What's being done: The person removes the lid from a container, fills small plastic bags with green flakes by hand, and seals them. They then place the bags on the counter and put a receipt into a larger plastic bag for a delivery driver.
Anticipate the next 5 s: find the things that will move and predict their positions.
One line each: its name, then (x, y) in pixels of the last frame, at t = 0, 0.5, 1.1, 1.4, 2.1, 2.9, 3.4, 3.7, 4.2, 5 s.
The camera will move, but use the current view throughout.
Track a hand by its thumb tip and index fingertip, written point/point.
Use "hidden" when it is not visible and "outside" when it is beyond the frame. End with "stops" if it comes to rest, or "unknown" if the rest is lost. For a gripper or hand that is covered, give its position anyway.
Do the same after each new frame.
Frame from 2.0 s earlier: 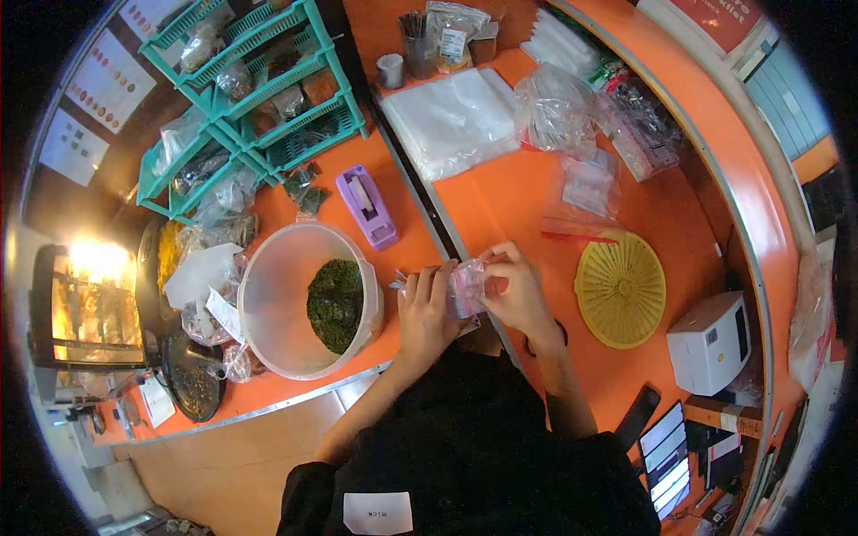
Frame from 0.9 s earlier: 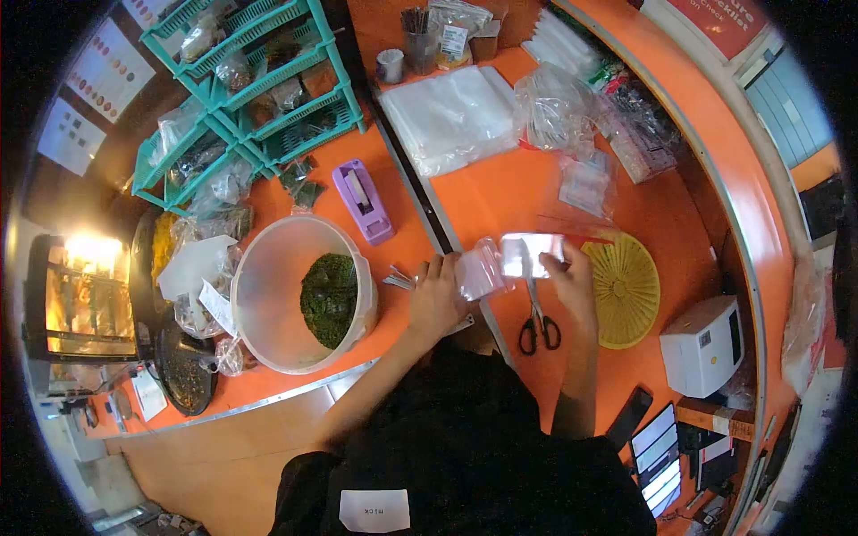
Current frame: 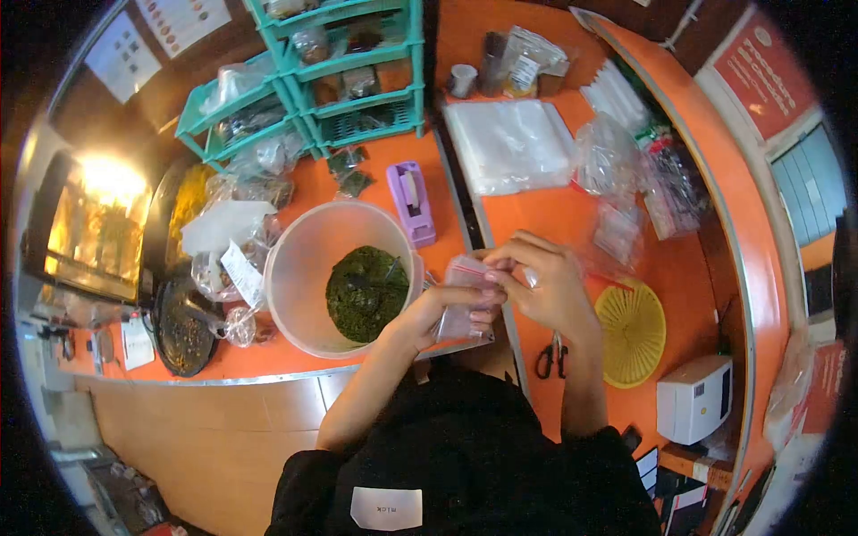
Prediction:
bunch of small zip bags with red strips: (464, 296) (329, 293) (289, 299) (283, 295) (291, 281) (287, 275) (288, 281) (275, 264) (280, 262) (267, 264)
flat stack of small clear zip bags: (568, 278) (539, 271) stops
small clear zip bag: hidden (349, 257) (288, 273) (306, 273) (320, 262) (293, 256) (296, 264) (282, 250) (285, 248) (277, 250)
left hand: (488, 290)/(498, 282) (339, 275)/(351, 273) (306, 277)/(302, 287) (301, 275)/(308, 282) (306, 275)/(298, 252) (307, 269)/(284, 241) (310, 276)/(290, 251) (300, 260)/(274, 240) stops
right hand: (496, 277)/(495, 262) (369, 226)/(367, 221) (313, 273)/(318, 272) (308, 284)/(316, 283) (330, 242)/(329, 238) (296, 249)/(303, 244) (305, 250)/(311, 246) (372, 265)/(376, 266) (365, 274)/(362, 272) (367, 270)/(366, 274)

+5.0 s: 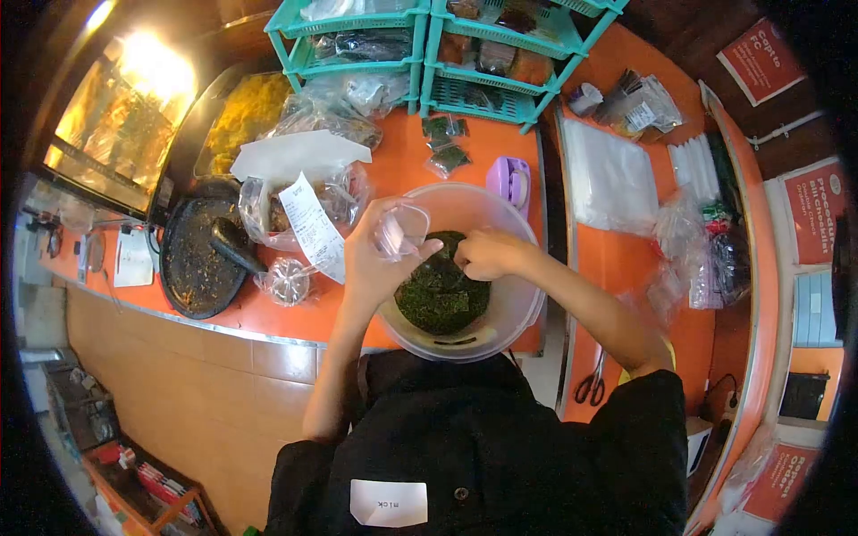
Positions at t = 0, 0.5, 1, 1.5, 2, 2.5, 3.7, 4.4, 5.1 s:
bunch of small zip bags with red strips: (390, 237) (392, 237) (394, 238) (403, 246) (427, 248) (408, 250) (400, 274) (383, 266) (397, 257)
small clear zip bag: (409, 225) (407, 224) (408, 225) (416, 237) (428, 241) (446, 248) (454, 257) (437, 255) (477, 150)
metal spoon: (457, 268) (432, 242) (448, 260) (506, 238) (500, 224) hidden hidden hidden hidden
left hand: (437, 244)/(408, 206) (430, 238)/(400, 206) (435, 242)/(403, 207) (438, 263)/(418, 223) (437, 257)/(423, 223) (453, 251)/(437, 234) (445, 253)/(442, 250) (428, 245)/(422, 246) (415, 262)/(427, 224)
right hand: (474, 267)/(465, 267) (453, 246)/(454, 244) (473, 277)/(471, 273) (537, 224)/(540, 230) (538, 242)/(537, 229) (473, 239)/(476, 229) (459, 254)/(468, 249) (470, 256)/(477, 253) (497, 170)/(505, 159)

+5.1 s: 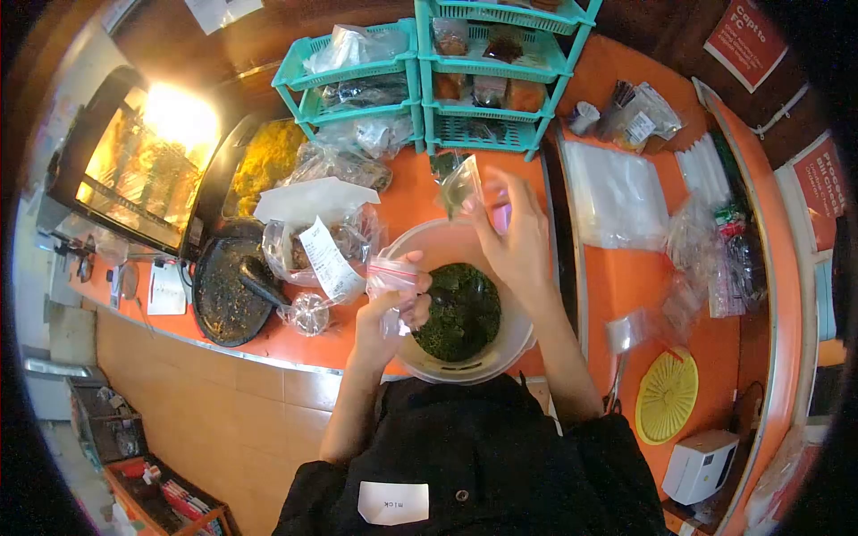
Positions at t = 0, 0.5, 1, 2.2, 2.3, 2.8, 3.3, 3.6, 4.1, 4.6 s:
bunch of small zip bags with red strips: (391, 289) (404, 299) (398, 310) (426, 323) (426, 321) (438, 316) (413, 306) (439, 314) (396, 284) (397, 286)
small clear zip bag: (460, 188) (431, 195) stops
small clear zip bag: hidden hidden (438, 273) (443, 287) (452, 284) (461, 295) (460, 295) (456, 286) (411, 268) (409, 267)
left hand: (406, 294)/(419, 259) (403, 301)/(430, 285) (401, 275)/(418, 270) (454, 310)/(439, 312) (450, 304)/(437, 307) (454, 314)/(449, 301) (436, 300)/(433, 282) (460, 309)/(449, 259) (429, 278)/(411, 251) (423, 277)/(406, 251)
right hand: (471, 205)/(480, 194) (429, 274)/(420, 267) (450, 255)/(454, 250) (460, 306)/(470, 308) (466, 298)/(477, 300) (477, 300)/(484, 298) (484, 279)/(481, 275) (477, 285)/(480, 284) (474, 288)/(466, 289) (469, 315)/(474, 312)

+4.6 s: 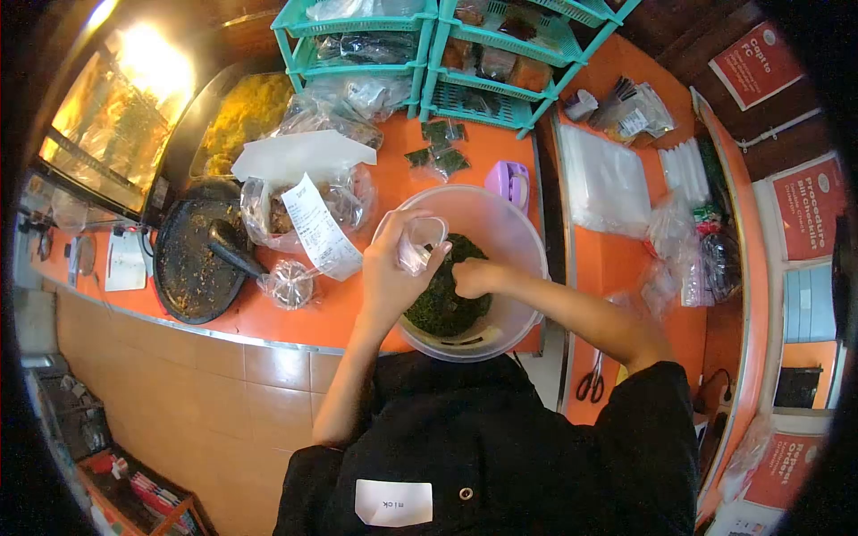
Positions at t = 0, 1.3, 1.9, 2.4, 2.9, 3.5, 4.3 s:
bunch of small zip bags with red strips: (412, 253) (419, 253) (440, 257) (439, 248) (411, 256) (408, 267) (392, 268)
small clear zip bag: (426, 233) (430, 235) (446, 244) (441, 239) (460, 249) (466, 256) (454, 256)
metal spoon: hidden (468, 285) (516, 227) hidden hidden hidden hidden
left hand: (440, 245)/(425, 214) (446, 250)/(431, 218) (458, 266)/(450, 230) (453, 250)/(440, 225) (449, 243)/(448, 239) (451, 244)/(450, 239) (442, 247)/(439, 245)
right hand: (464, 288)/(467, 285) (474, 285)/(468, 286) (534, 228)/(535, 221) (527, 259)/(527, 250) (496, 243)/(496, 237) (487, 248)/(494, 246) (481, 256)/(493, 250)

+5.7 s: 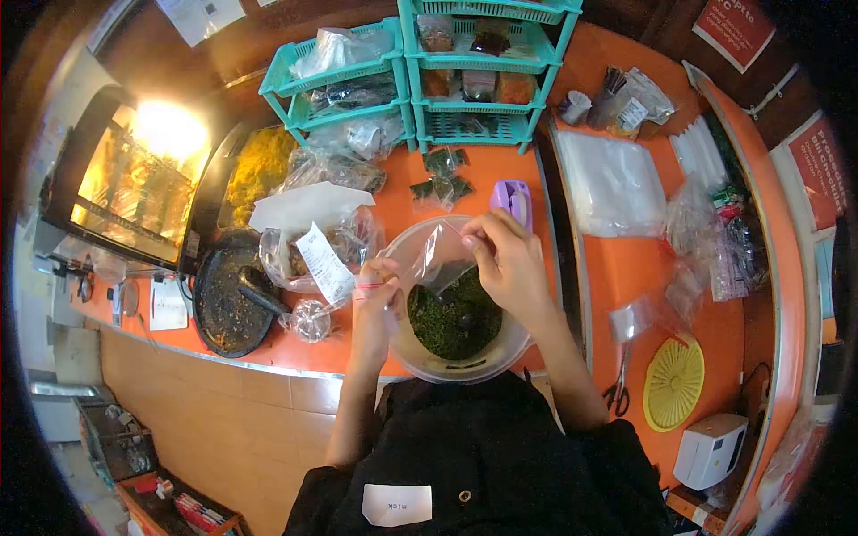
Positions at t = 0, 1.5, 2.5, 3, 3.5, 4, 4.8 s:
bunch of small zip bags with red strips: (375, 297) (441, 314) (447, 321) (406, 289) (407, 291) (391, 287) (433, 285)
small clear zip bag: (442, 257) (457, 291) (459, 289) (421, 273) (422, 274) (409, 274) (431, 274)
metal spoon: (464, 319) hidden hidden hidden hidden (473, 311) (475, 264)
left hand: (393, 279)/(394, 264) (450, 306)/(440, 304) (474, 309)/(459, 271) (435, 285)/(415, 257) (436, 287)/(415, 257) (427, 289)/(405, 260) (443, 295)/(425, 264)
right hand: (473, 241)/(473, 237) (471, 294)/(479, 298) (476, 279)/(480, 275) (485, 303)/(488, 301) (463, 314)/(460, 313) (486, 294)/(483, 300) (511, 288)/(513, 280)

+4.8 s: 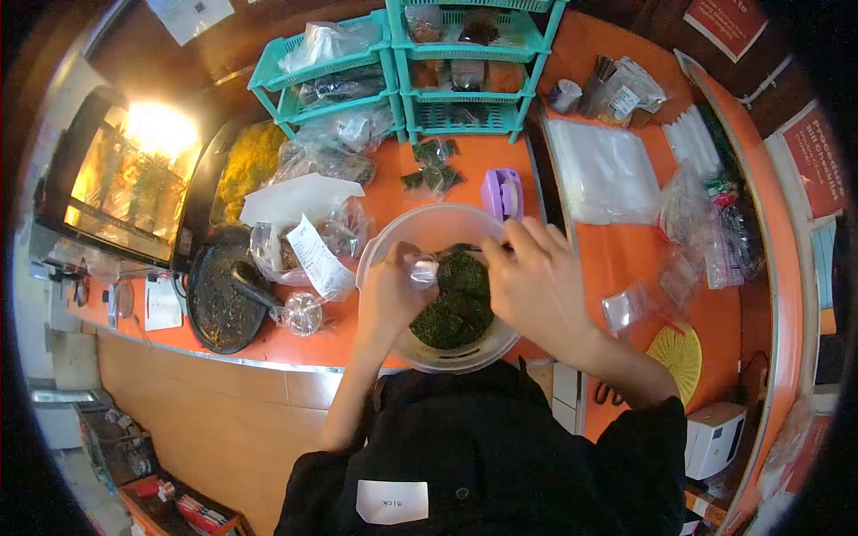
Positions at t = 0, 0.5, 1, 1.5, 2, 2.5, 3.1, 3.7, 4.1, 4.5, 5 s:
bunch of small zip bags with red strips: (422, 273) (388, 278) (375, 293) (386, 297) (391, 299) (380, 291) (372, 275) (388, 305) (380, 300) (392, 278) (417, 296)
small clear zip bag: (421, 263) (425, 273) (430, 272) (438, 277) (442, 279) (435, 278) (433, 262) (435, 169) stops
small clear zip bag: hidden hidden hidden hidden hidden hidden hidden hidden (417, 248) (424, 275) (433, 267)
metal spoon: (463, 249) (450, 317) (450, 317) (450, 317) (450, 317) (450, 317) (450, 317) (450, 317) (450, 317) hidden hidden
left hand: (433, 283)/(414, 252) (426, 272)/(416, 265) (407, 267)/(402, 266) (416, 273)/(412, 272) (418, 279)/(418, 278) (413, 268)/(408, 269) (406, 261)/(398, 247) (389, 297)/(413, 282) (388, 267)/(408, 256) (415, 256)/(411, 252) (443, 279)/(436, 287)
right hand: (500, 272)/(502, 264) (447, 267)/(451, 257) (454, 260)/(458, 257) (439, 270)/(446, 266) (435, 278)/(441, 270) (460, 271)/(463, 266) (453, 246)/(465, 237) (411, 281)/(408, 267) (439, 234)/(445, 226) (439, 266)/(441, 262) (443, 283)/(451, 283)

